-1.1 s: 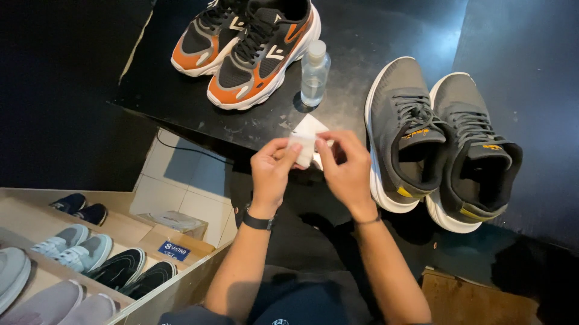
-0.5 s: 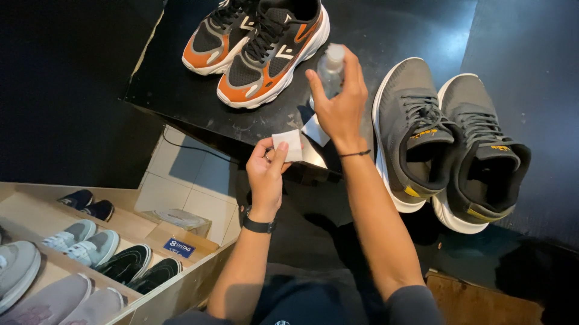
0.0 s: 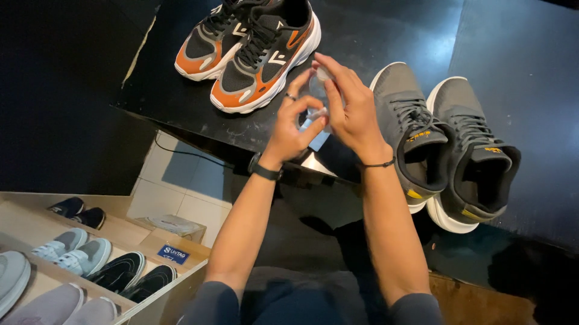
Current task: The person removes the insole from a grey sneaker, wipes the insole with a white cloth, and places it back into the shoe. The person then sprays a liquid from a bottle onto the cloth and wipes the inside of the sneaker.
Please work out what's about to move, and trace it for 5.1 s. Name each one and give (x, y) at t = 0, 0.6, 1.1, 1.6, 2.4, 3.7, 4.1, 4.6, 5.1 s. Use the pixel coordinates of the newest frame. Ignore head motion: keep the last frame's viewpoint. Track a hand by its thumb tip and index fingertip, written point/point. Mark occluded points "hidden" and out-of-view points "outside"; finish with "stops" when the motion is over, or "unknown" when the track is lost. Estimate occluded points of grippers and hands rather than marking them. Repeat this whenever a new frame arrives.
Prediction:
white folded cotton pad: (316, 114) (316, 114) (323, 119) (320, 119) (293, 186) (334, 247) (336, 247) (339, 249) (341, 250)
clear plastic bottle: (318, 92) (320, 92) (324, 96) (325, 101) (353, 124) (360, 281) (359, 280) (362, 283) (363, 285)
small translucent bottle cap: (323, 72) hidden hidden hidden hidden (336, 143) stops
left hand: (325, 116)/(322, 115) (327, 114)/(317, 117) (325, 116)/(315, 119) (319, 117)/(314, 119) (289, 183)/(292, 177) (326, 252)/(330, 231) (328, 250)/(332, 230) (332, 253)/(337, 233) (333, 253)/(339, 235)
right hand: (328, 83)/(318, 58) (328, 79)/(318, 61) (346, 59)/(330, 63) (337, 126)/(337, 126) (326, 138)/(352, 103) (346, 289)/(367, 263) (348, 290)/(365, 265) stops

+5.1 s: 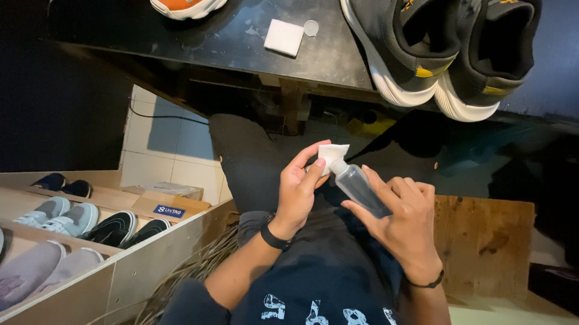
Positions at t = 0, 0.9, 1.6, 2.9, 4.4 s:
white folded cotton pad: (333, 157) (333, 157) (322, 148) (320, 130) (363, 162)
clear plastic bottle: (360, 189) (361, 189) (356, 179) outside outside
left hand: (324, 160)/(329, 143) (324, 160)/(330, 143) (310, 149)/(318, 135) (313, 130)/(305, 117) (359, 159)/(357, 158)
right hand: (345, 202)/(364, 171) (346, 202)/(364, 171) (338, 196)/(356, 159) (337, 124)/(334, 109) (363, 163)/(363, 157)

